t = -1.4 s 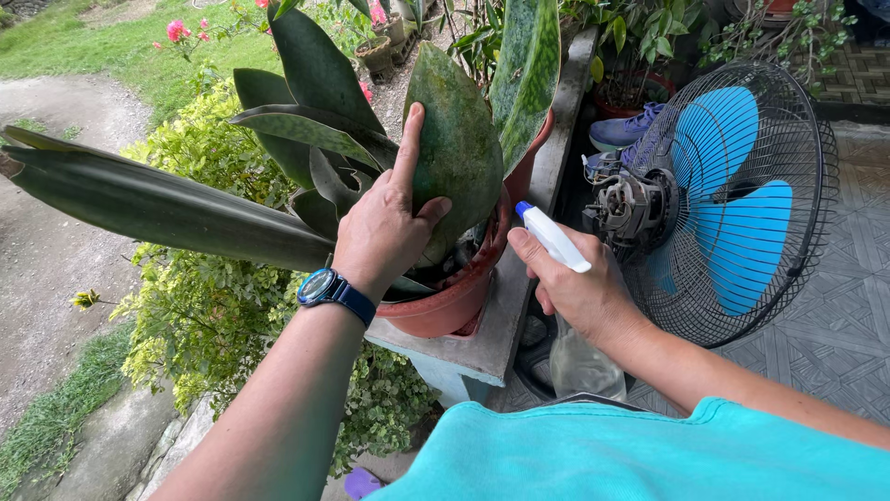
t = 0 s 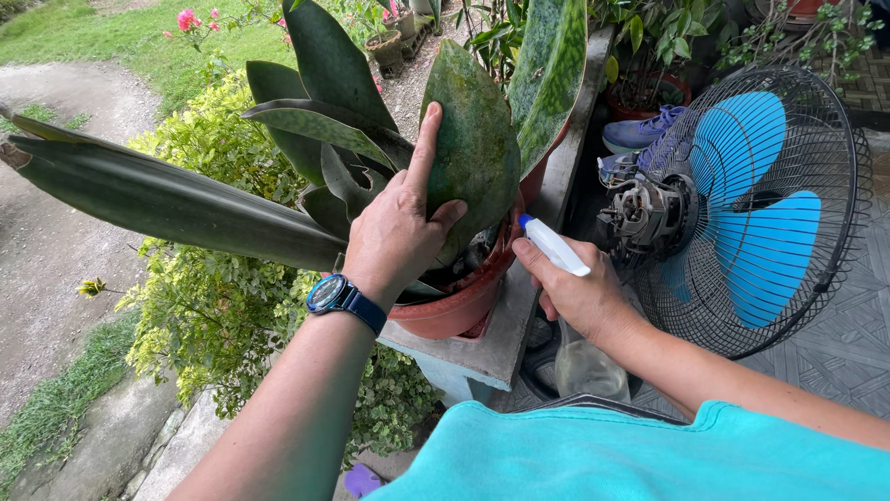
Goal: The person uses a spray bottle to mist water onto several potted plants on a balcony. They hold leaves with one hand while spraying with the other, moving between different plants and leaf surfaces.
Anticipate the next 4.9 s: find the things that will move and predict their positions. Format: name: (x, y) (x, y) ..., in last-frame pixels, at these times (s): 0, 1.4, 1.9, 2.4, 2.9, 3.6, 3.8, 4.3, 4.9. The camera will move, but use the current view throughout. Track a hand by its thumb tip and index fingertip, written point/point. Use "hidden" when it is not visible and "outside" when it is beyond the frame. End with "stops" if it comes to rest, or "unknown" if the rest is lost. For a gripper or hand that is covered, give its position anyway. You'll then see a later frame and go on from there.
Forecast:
clear spray bottle with white and blue trigger head: (581, 328) (551, 328) (550, 329) (556, 329) (563, 330) (568, 325) (566, 321) (577, 331) (583, 321)
left hand: (462, 210)/(429, 102) (459, 211)/(425, 103) (459, 209)/(425, 99) (461, 213)/(427, 103) (458, 212)/(427, 104) (456, 215)/(421, 110) (457, 215)/(422, 110) (453, 225)/(462, 160) (433, 262)/(427, 228)
right hand: (517, 242)/(534, 279) (476, 285)/(494, 300) (470, 291)/(488, 295) (475, 287)/(489, 290) (493, 270)/(508, 291) (498, 255)/(509, 269) (497, 251)/(509, 238) (499, 265)/(501, 265) (526, 229)/(528, 249)

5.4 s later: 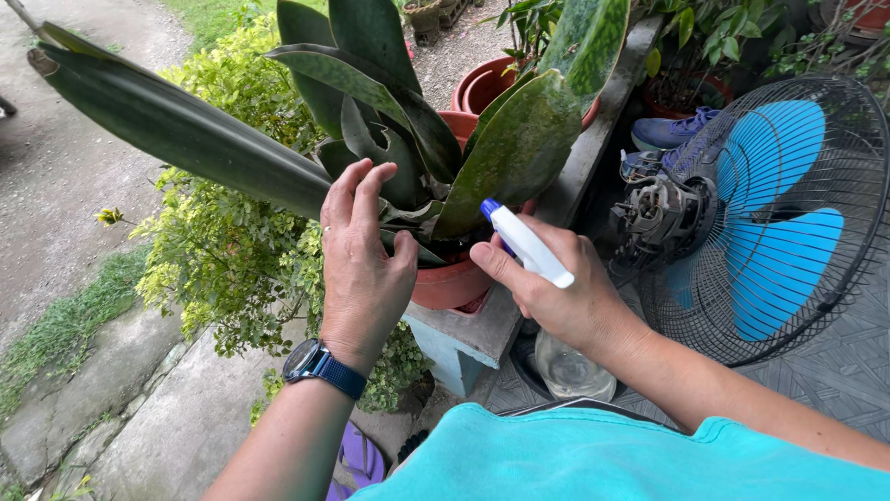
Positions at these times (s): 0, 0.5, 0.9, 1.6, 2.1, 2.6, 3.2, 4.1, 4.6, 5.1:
clear spray bottle with white and blue trigger head: (562, 315) (505, 317) (478, 316) (378, 310) (312, 251) (294, 271) (281, 273) (262, 303) (257, 304) (264, 301)
left hand: (399, 234)/(387, 166) (412, 218)/(382, 178) (376, 213)/(369, 182) (328, 216)/(351, 201) (329, 246)/(329, 181) (328, 226)/(341, 179) (326, 196)/(354, 224) (330, 217)/(346, 266) (322, 226)/(332, 269) (326, 221)/(362, 240)
right hand: (475, 249)/(493, 262) (428, 263)/(449, 268) (424, 247)/(434, 261) (334, 255)/(357, 264) (263, 168)/(307, 166) (333, 226)/(357, 197) (373, 247)/(387, 231) (364, 252)/(377, 242) (362, 253)/(372, 245) (369, 250)/(382, 246)

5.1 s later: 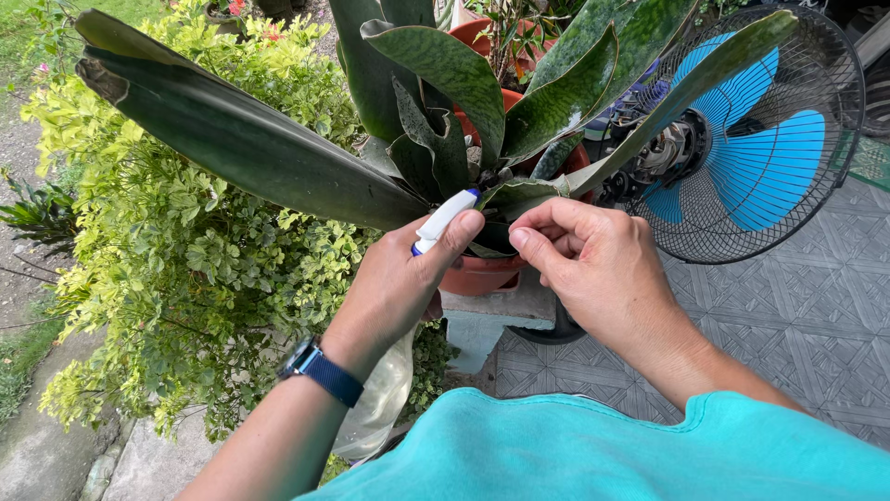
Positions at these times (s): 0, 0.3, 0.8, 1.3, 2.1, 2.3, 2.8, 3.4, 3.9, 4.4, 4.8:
clear spray bottle with white and blue trigger head: (392, 334) (385, 320) (368, 326) (373, 333) (372, 335) (376, 321) (396, 298) (406, 307) (410, 296) (428, 272) (472, 258)
left hand: (477, 215)/(469, 235) (474, 189)/(458, 251) (451, 189)/(433, 259) (455, 208)/(438, 259) (457, 210)/(440, 263) (466, 186)/(451, 251) (494, 159)/(472, 228) (510, 178)/(492, 235) (510, 161)/(484, 233) (521, 126)/(500, 196) (563, 102)/(527, 181)
right hand: (516, 237)/(517, 232) (522, 227)/(526, 232) (525, 230)/(528, 237) (520, 232)/(519, 236) (517, 236)/(517, 244) (518, 238)/(518, 245) (533, 235)/(530, 240) (541, 229)/(537, 231) (548, 221)/(545, 230) (576, 195)/(579, 180) (617, 186)/(621, 139)

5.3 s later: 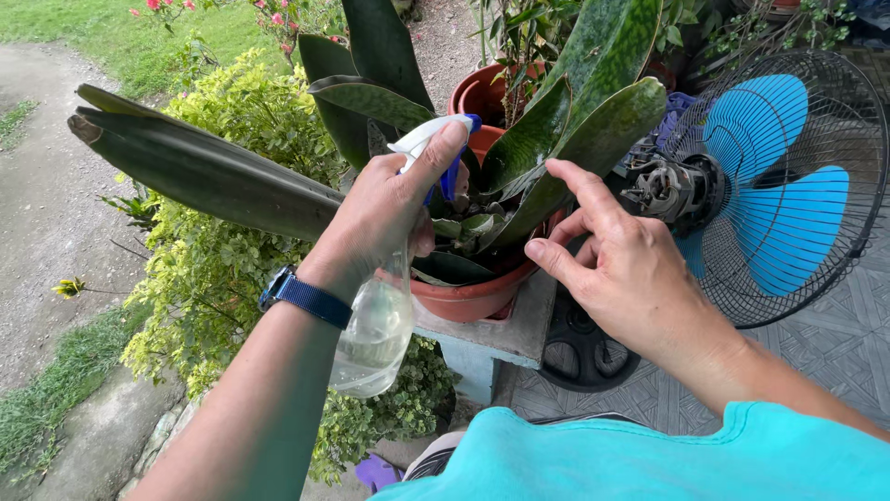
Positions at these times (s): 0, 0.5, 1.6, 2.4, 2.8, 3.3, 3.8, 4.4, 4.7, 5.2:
clear spray bottle with white and blue trigger head: (389, 276) (401, 238) (429, 201) (409, 226) (405, 234) (401, 234) (406, 230) (379, 239) (377, 244) (370, 277)
left hand: (454, 130)/(457, 198) (488, 103)/(485, 174) (565, 153)/(512, 216) (547, 166)/(496, 231) (536, 175)/(493, 236) (527, 156)/(494, 226) (534, 176)/(473, 234) (497, 176)/(444, 226) (476, 143)/(479, 184) (466, 169)/(464, 210)
right hand: (534, 251)/(555, 160) (564, 173)/(579, 142) (598, 193)/(740, 102) (599, 183)/(668, 144) (598, 186)/(667, 143) (598, 183)/(666, 143) (598, 187)/(667, 145) (598, 181)/(665, 140) (578, 156)/(700, 83) (496, 146)/(479, 119)

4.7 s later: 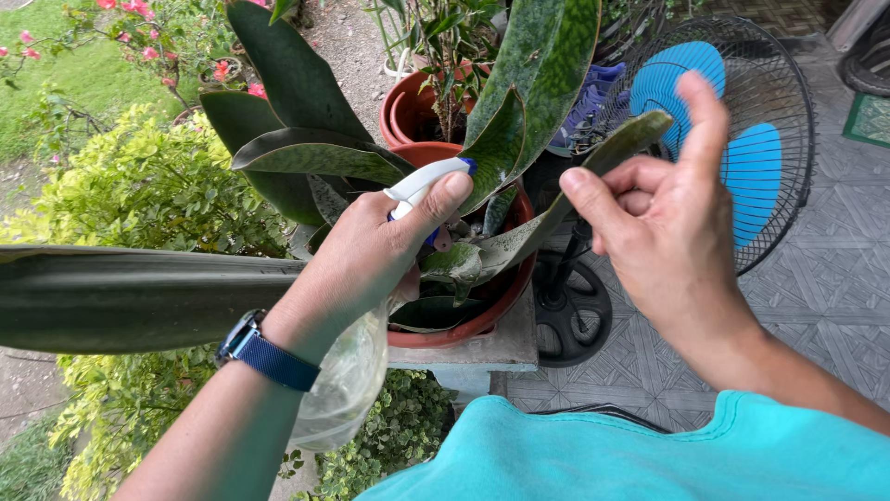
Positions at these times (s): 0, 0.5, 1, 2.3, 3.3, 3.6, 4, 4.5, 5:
clear spray bottle with white and blue trigger head: (367, 317) (372, 361) (371, 374) (494, 275) (559, 309) (559, 310) (553, 303) (549, 312) (542, 319)
left hand: (460, 183)/(457, 215) (458, 216)/(451, 250) (440, 215)/(440, 241) (473, 163)/(455, 110) (422, 123)/(432, 113) (409, 131)/(427, 145) (384, 135)/(405, 146) (364, 188)/(339, 178) (276, 151)/(294, 161)
right hand: (572, 174)/(682, 75) (476, 178)/(450, 151) (448, 172)/(432, 157) (426, 232)/(422, 146) (458, 231)/(455, 202) (465, 214)/(450, 224) (467, 210)/(463, 213) (450, 229)/(447, 217) (423, 249)/(412, 220)

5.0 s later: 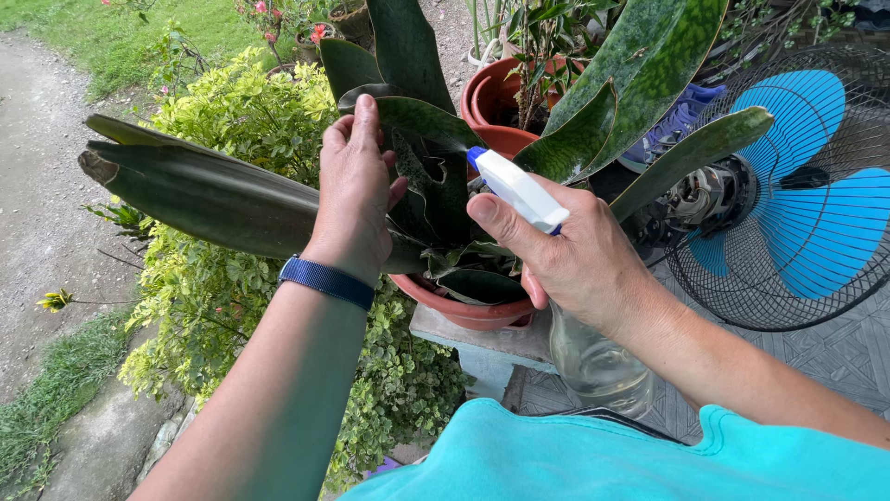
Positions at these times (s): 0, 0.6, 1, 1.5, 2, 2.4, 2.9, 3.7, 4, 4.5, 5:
clear spray bottle with white and blue trigger head: (580, 303) (576, 301) (577, 304) (579, 294) (560, 272) (561, 264) (562, 253) (562, 246) (559, 245) (593, 247) (608, 257)
left hand: (365, 99)/(376, 115) (375, 110)/(381, 124) (379, 79)/(376, 108) (382, 131)/(381, 135) (380, 140)/(382, 136) (382, 133)/(352, 96) (396, 132)/(401, 120) (397, 129)/(406, 118) (369, 110)/(386, 102) (362, 93)/(383, 99) (364, 93)/(385, 100)
right hand: (482, 208)/(475, 186) (477, 201)/(474, 172) (477, 208)/(475, 177) (472, 186)/(463, 146) (424, 155)/(445, 198) (406, 154)/(456, 213) (402, 145)/(468, 200) (404, 148)/(449, 198) (400, 155)/(455, 204) (438, 138)/(483, 191) (468, 144)/(508, 200)

